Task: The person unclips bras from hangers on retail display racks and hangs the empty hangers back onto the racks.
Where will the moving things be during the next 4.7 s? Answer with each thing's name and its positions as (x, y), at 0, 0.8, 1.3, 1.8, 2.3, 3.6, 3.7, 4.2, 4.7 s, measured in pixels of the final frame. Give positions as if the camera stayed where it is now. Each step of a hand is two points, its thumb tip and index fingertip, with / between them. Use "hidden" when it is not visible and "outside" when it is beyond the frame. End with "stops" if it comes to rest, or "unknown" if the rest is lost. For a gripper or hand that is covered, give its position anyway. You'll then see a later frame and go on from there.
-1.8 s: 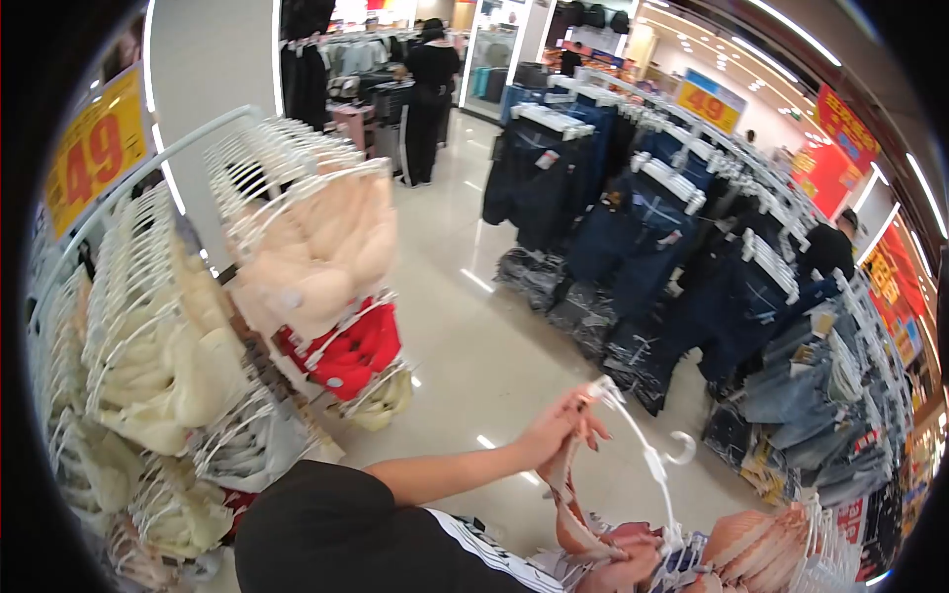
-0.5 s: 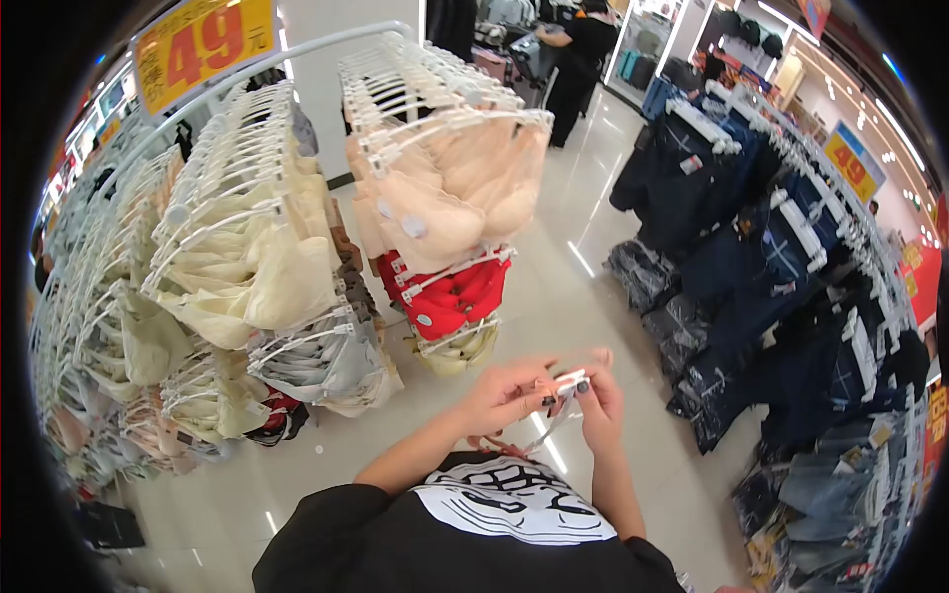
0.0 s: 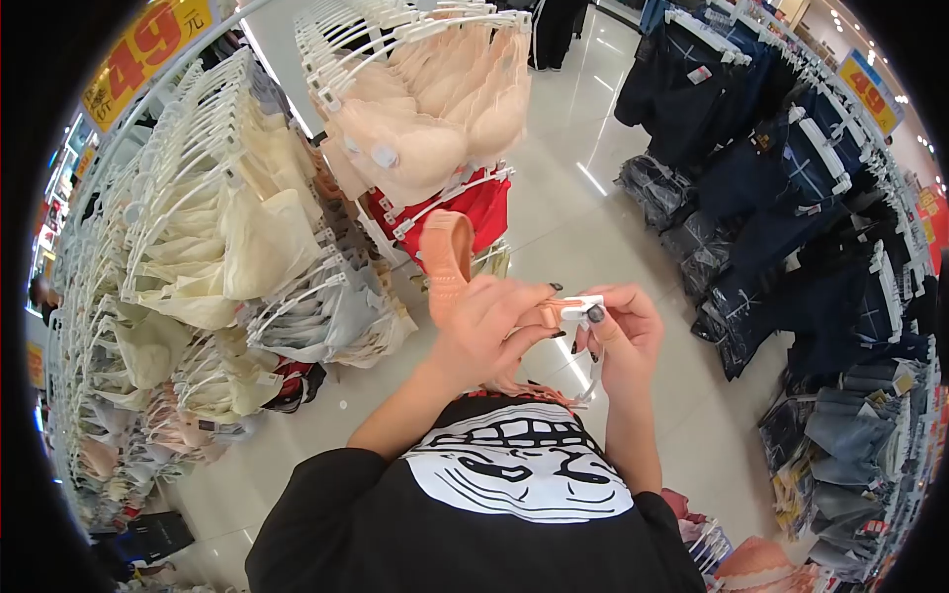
peach lace bra: (457, 282) (493, 297) (524, 303) (531, 310) (500, 289) (492, 274) (484, 273) (490, 274) (494, 273)
white plastic clip hanger: (587, 334) (625, 319) (629, 348) (625, 355) (611, 345) (600, 357) stops
left hand: (542, 326)/(544, 293) (542, 313)/(548, 306) (581, 342)/(593, 334) (577, 352)/(595, 350) (555, 337)/(554, 328) (560, 343)/(558, 333) stops
right hand: (592, 312)/(594, 301) (604, 321)/(619, 283) (592, 351)/(604, 334) (593, 358)/(601, 345) (606, 336)/(606, 314) (613, 331)/(613, 341) stops

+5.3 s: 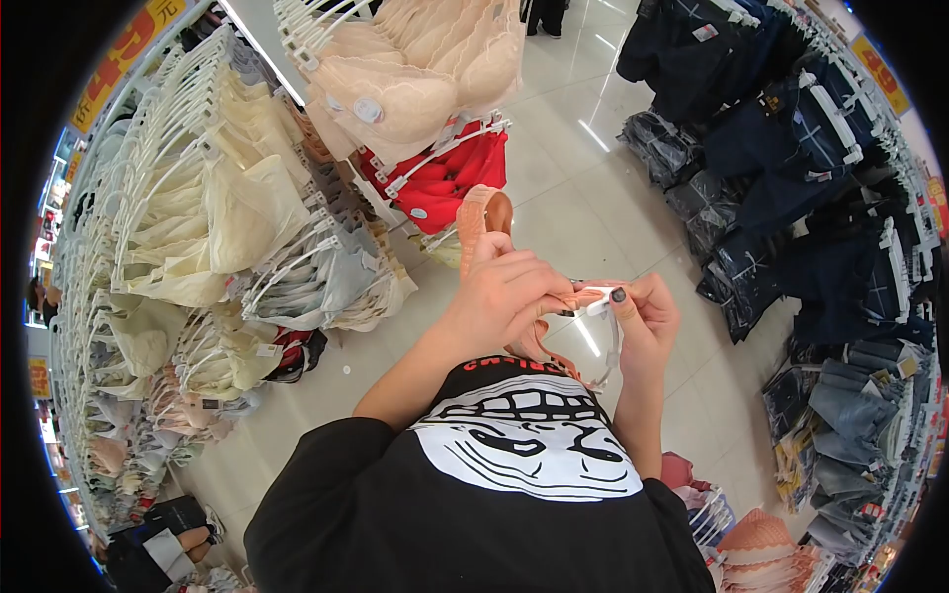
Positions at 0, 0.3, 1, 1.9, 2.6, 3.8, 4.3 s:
peach lace bra: (485, 230) (483, 232) (529, 321) (535, 329) (542, 328) (546, 312) (567, 346)
white plastic clip hanger: (609, 323) (608, 326) (606, 283) (586, 272) (588, 271) (547, 213) (564, 281)
left hand: (562, 303)/(560, 294) (558, 303)/(559, 295) (556, 281)/(556, 274) (549, 274)/(557, 275) (557, 278)/(559, 276) (444, 227)/(453, 234) (560, 275)/(576, 265)
right hand: (616, 289)/(619, 303) (614, 290)/(617, 302) (591, 285)/(599, 256) (601, 251)/(594, 252) (599, 254)/(595, 263) (652, 286)/(635, 280) (586, 315)/(590, 306)

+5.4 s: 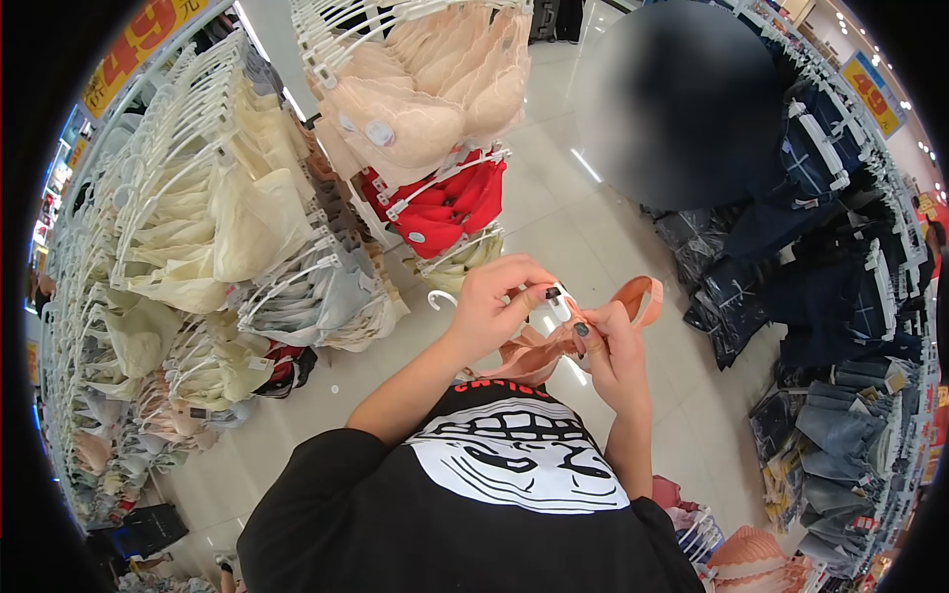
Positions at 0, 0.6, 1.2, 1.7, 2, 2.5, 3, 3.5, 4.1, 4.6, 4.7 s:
peach lace bra: (541, 356) (539, 356) (537, 338) (534, 333) (526, 338) (530, 372) (578, 390) (630, 483) (657, 571) (646, 558) (642, 553)
white plastic clip hanger: (512, 301) (514, 300) (491, 282) (526, 261) (521, 264) (579, 322) (654, 379) (711, 519) outside outside outside
left hand: (545, 290)/(551, 286) (545, 301)/(551, 291) (466, 266)/(462, 243) (416, 284)/(434, 282) (416, 277)/(429, 279) (490, 273)/(501, 278) (611, 311)/(616, 317) (743, 442)/(742, 447) (817, 559)/(811, 567) (776, 545)/(779, 548) (759, 533)/(764, 534)
right hand: (582, 328)/(579, 322) (574, 330)/(574, 318) (600, 302)/(596, 295) (643, 301)/(634, 293) (631, 315)/(620, 308) (634, 404)/(622, 400) (671, 458)/(661, 447) outside/(669, 584) outside outside outside

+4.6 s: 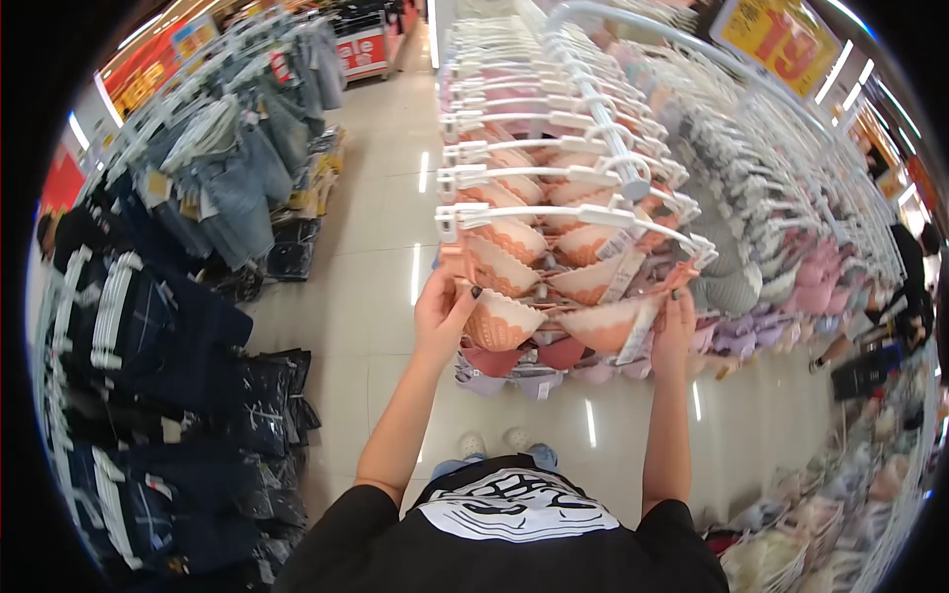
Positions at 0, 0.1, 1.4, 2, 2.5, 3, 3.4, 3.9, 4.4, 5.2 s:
peach lace bra: (552, 319) (550, 325) (509, 220) (509, 220) hidden hidden hidden hidden hidden hidden
gray-lavender bra: hidden hidden hidden hidden (826, 493) (826, 493) (826, 493) (826, 493) (826, 493) (830, 469)
left hand: (472, 291)/(468, 276) (473, 316)/(463, 301) (518, 429)/(513, 433) (668, 408)/(663, 410) (738, 383)/(734, 386) (753, 393)/(747, 394) (779, 387)/(773, 386) (801, 395)/(796, 395) (837, 407)/(833, 409) (861, 449)/(863, 456)
right hand: (675, 296)/(664, 290) (662, 325)/(655, 320) (636, 548)/(631, 548) (661, 528)/(659, 524) (740, 482)/(732, 484) (736, 498)/(731, 498) (784, 477)/(781, 477) (856, 485)/(853, 488) (860, 489)/(859, 490) (863, 474)/(863, 475)

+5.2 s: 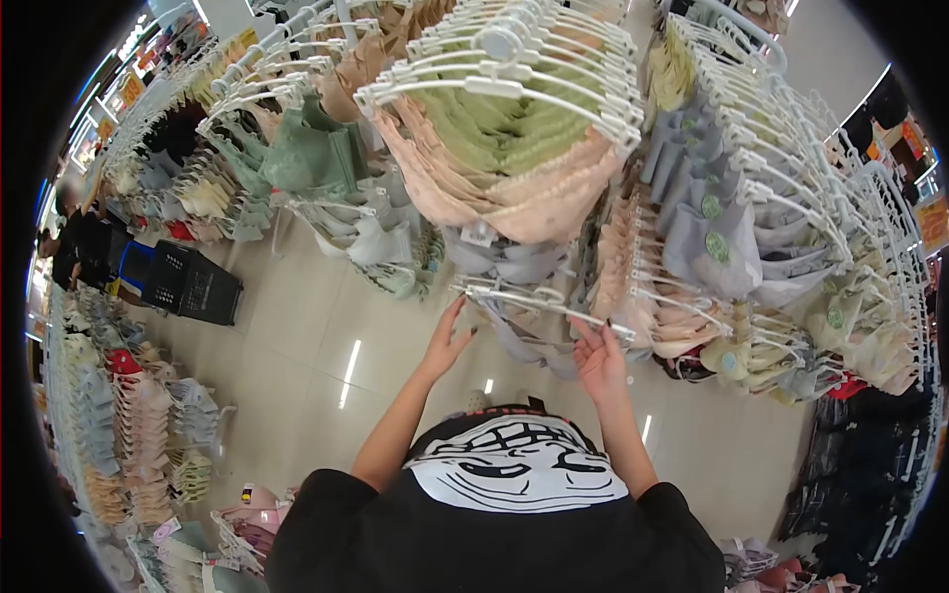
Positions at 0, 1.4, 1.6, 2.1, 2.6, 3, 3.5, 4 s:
gray-lavender bra: (537, 344) (548, 373) (541, 375) (528, 375) (530, 385) (527, 384) (522, 383) (529, 375)
white plastic clip hanger: (546, 304) (588, 315) (586, 310) (588, 326) (585, 328) (575, 331) (568, 333) (587, 341)
left hand: (472, 336)/(457, 301) (532, 335)/(534, 320) (524, 333)/(526, 323) (521, 334)/(520, 328) (522, 341)/(520, 335) (519, 344)/(514, 338) (509, 344)/(505, 336) (519, 345)/(516, 333)
right hand: (607, 329)/(594, 317) (572, 293)/(559, 297) (567, 287)/(559, 291) (574, 306)/(572, 305) (579, 298)/(582, 309) (564, 307)/(567, 313) (554, 310)/(552, 311) (528, 330)/(527, 318)

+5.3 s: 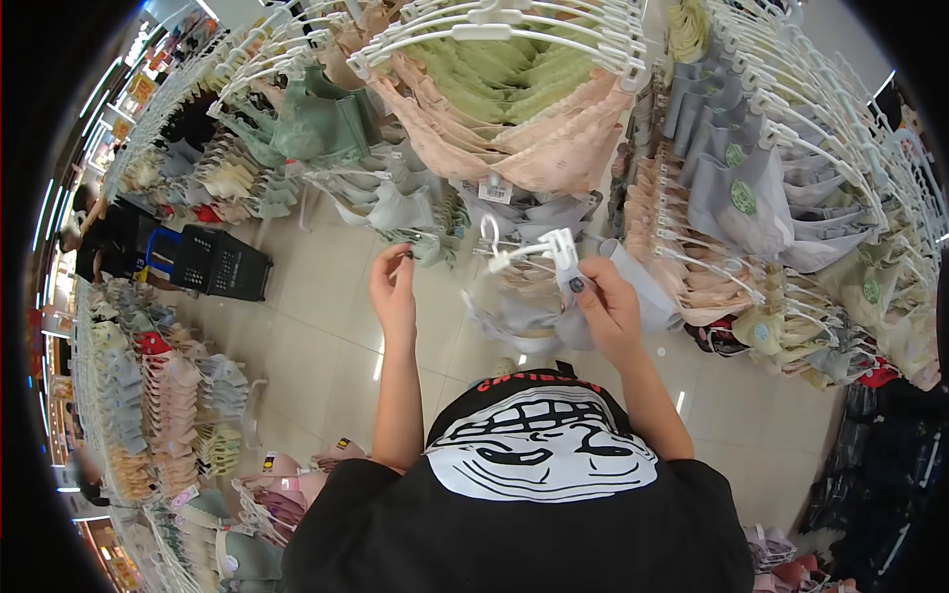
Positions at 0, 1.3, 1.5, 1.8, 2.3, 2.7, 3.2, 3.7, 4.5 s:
gray-lavender bra: (541, 317) (534, 332) (533, 335) (533, 340) (536, 341) (523, 351) (548, 324) (531, 320) (511, 292)
white plastic clip hanger: (507, 259) (493, 312) (491, 314) (492, 318) (491, 317) (448, 316) (522, 267) (527, 247) (509, 238)
left hand: (411, 257)/(413, 247) (525, 273)/(524, 277) (525, 275)/(524, 278) (527, 277)/(525, 284) (538, 283)/(534, 277) (539, 294)/(534, 280) (441, 267)/(426, 248) (449, 274)/(459, 278) (442, 250)/(450, 257)
right hand: (575, 287)/(571, 274) (541, 298)/(550, 268) (544, 298)/(550, 269) (543, 300)/(550, 273) (549, 298)/(557, 268) (547, 308)/(546, 300) (628, 279)/(622, 281) (613, 262)/(607, 266) (579, 257)/(575, 256)

